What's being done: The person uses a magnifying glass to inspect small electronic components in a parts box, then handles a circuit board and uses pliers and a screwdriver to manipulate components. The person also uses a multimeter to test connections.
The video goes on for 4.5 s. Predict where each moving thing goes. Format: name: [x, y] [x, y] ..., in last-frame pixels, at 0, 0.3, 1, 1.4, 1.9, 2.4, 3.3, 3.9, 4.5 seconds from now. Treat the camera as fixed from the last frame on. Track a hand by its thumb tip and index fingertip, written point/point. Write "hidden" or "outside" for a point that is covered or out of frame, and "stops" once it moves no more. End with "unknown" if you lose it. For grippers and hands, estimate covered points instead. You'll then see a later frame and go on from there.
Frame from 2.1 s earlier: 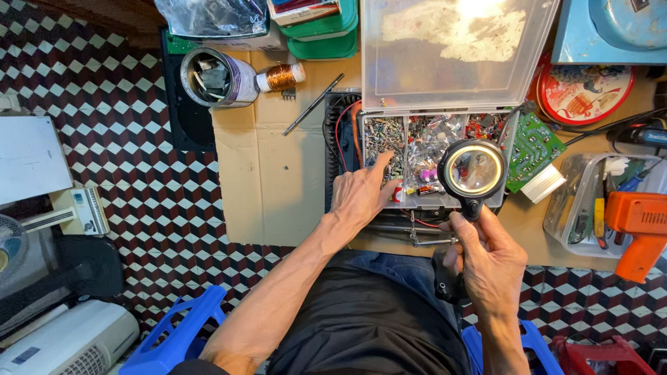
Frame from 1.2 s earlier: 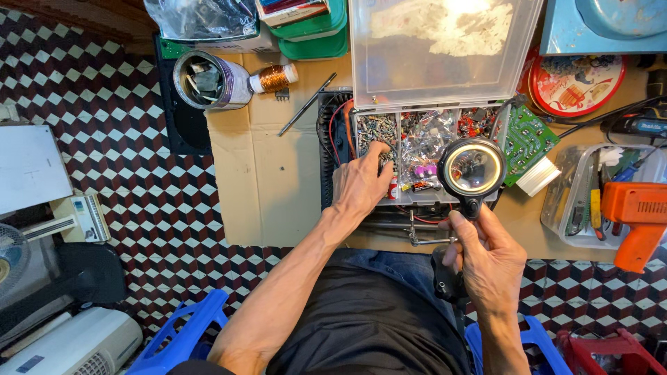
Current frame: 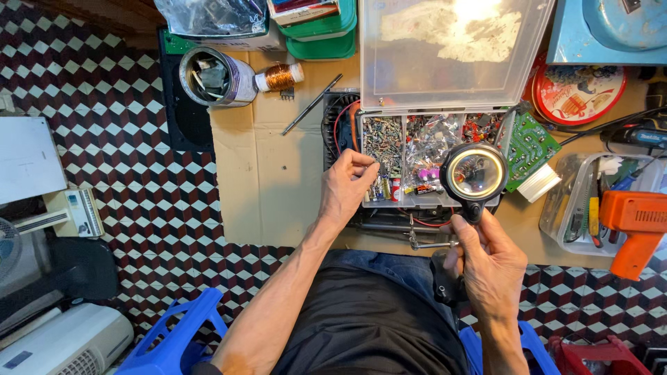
left hand: [377, 167]/[371, 162] [379, 172]/[377, 150] [383, 188]/[383, 159] [379, 188]/[383, 155] [389, 175]/[387, 125] [388, 185]/[384, 154] [389, 169]/[380, 122] [383, 173]/[375, 121] [381, 135]/[378, 127]

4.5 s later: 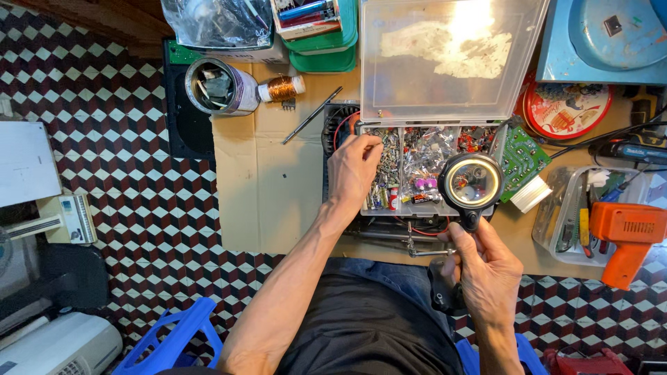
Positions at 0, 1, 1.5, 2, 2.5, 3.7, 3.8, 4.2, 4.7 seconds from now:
black ring-lit magnifying glass with stand: [471, 183] [506, 169] [537, 159] [524, 136] [551, 114] [549, 122] stops
tiny metal electronic component: [380, 141] [452, 120] [470, 120] [503, 109] [539, 97] [536, 103] [536, 103] [544, 103] [548, 105]
left hand: [379, 148]/[376, 141] [438, 125]/[448, 118] [455, 119]/[473, 112] [488, 119]/[503, 108] [525, 111]/[544, 102] [519, 107]/[540, 106] [521, 107]/[542, 106] [520, 110]/[544, 106] [527, 113]/[548, 109]
right hand: [456, 228]/[456, 211] [483, 219]/[475, 207] [509, 211]/[496, 208] [497, 196]/[493, 179] [513, 177]/[518, 154] [509, 182]/[514, 160] stops

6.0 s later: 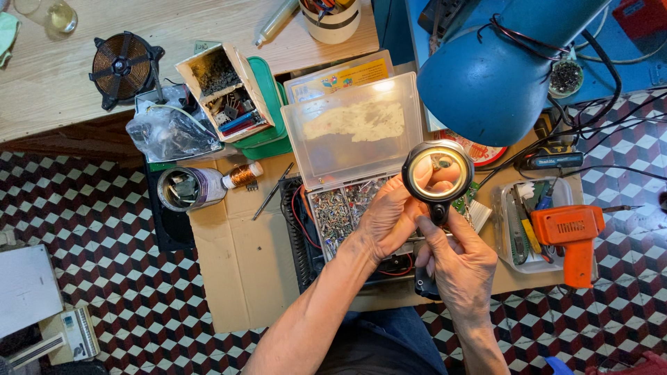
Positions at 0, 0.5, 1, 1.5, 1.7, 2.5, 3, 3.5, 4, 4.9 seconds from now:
black ring-lit magnifying glass with stand: [438, 172] [437, 173] [435, 176] [433, 193] [424, 202] [439, 224] [390, 220] [412, 210] [408, 217] [450, 172]
tiny metal electronic component: [436, 162] [437, 165] [435, 168] hidden hidden hidden [258, 262] stops
left hand: [422, 169]/[439, 162] [421, 170]/[439, 165] [419, 174]/[435, 167] [297, 258]/[298, 248] [275, 266]/[268, 262] [290, 243]/[287, 244] [333, 202]/[330, 192] [333, 197]/[329, 187] [331, 196]/[330, 194] [406, 163]/[422, 151]
right hand: [423, 224]/[426, 203] [422, 225]/[427, 204] [419, 227]/[424, 206] [422, 241]/[422, 225] [418, 250]/[419, 235] [432, 276]/[430, 259] [391, 268]/[388, 250] [406, 256]/[408, 237] [404, 264]/[402, 250] [435, 228]/[436, 206]

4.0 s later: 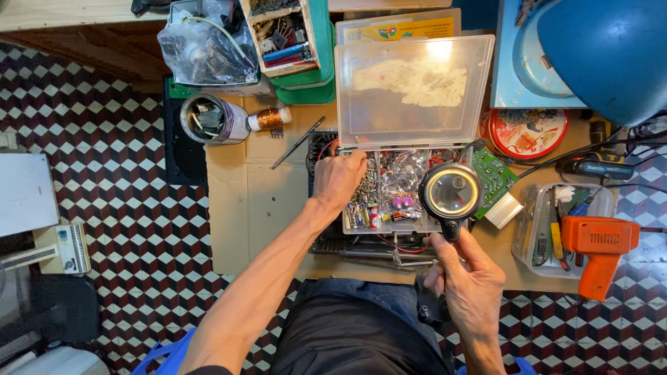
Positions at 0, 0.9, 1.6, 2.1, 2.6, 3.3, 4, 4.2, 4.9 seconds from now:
black ring-lit magnifying glass with stand: [451, 192] [514, 150] [501, 130] [495, 129] [494, 128] [493, 127] [493, 127] [492, 127] [476, 134]
left hand: [362, 159]/[361, 156] [466, 132]/[485, 123] [484, 126]/[499, 118] [477, 129]/[486, 121] [472, 125]/[482, 124] [465, 119]/[475, 119] [458, 120]/[471, 123] [458, 122]/[471, 125] [455, 132]/[466, 120]
right hand: [438, 238]/[435, 225] [486, 205]/[487, 184] [477, 183]/[484, 158] [472, 180]/[477, 159] [470, 181]/[476, 158] [470, 180]/[476, 157] [470, 181]/[476, 157] [469, 181]/[476, 157] [461, 185]/[462, 168]

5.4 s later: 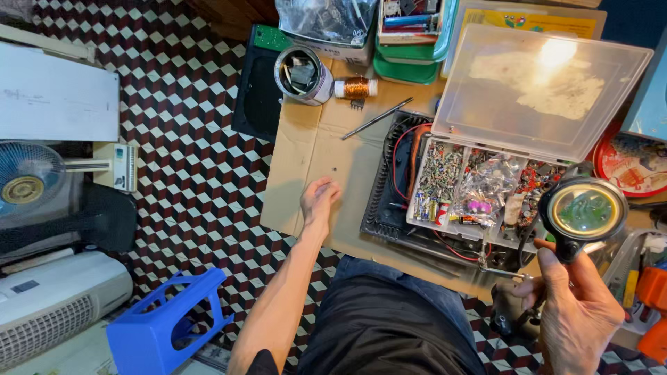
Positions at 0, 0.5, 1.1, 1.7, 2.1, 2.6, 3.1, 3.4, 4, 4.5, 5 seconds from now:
black ring-lit magnifying glass with stand: [584, 210] [565, 216] [552, 209] [537, 196] [535, 197] [539, 203] [543, 207] [544, 212] [544, 215] [542, 220] [543, 224]
left hand: [338, 181]/[333, 175] [333, 169]/[332, 165] [442, 188]/[438, 159] [446, 216]/[439, 176] [446, 206]/[419, 166] [458, 208]/[438, 160] [446, 228]/[421, 183] [444, 225]/[417, 184] [435, 209]/[433, 176] [425, 204]/[427, 164] [425, 205]/[428, 173]
right hand: [549, 252]/[550, 236] [529, 262]/[530, 245] [523, 256]/[525, 237] [514, 242]/[514, 224] [511, 243]/[509, 229] [514, 248]/[512, 233] [518, 253]/[518, 237] [517, 255]/[517, 239] [513, 259]/[515, 242] [514, 263]/[511, 247] [513, 267]/[513, 250]

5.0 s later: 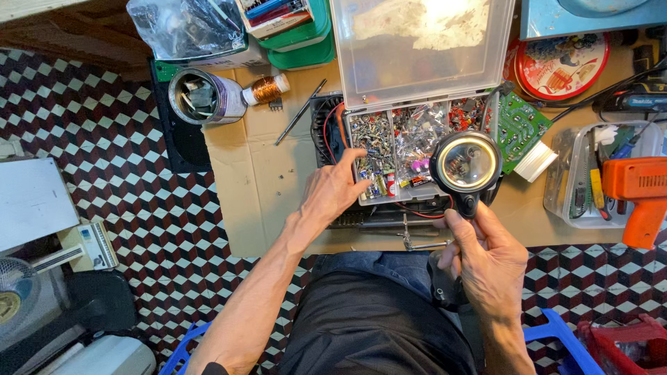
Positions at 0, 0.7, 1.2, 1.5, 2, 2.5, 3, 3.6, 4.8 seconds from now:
left hand: [367, 183]/[360, 151] [376, 161]/[385, 146] [371, 153]/[367, 142] [374, 165]/[378, 148] [375, 164]/[378, 155] [374, 148]/[376, 128] [364, 145]/[368, 126] [375, 128]/[364, 121] [378, 137]/[369, 122]

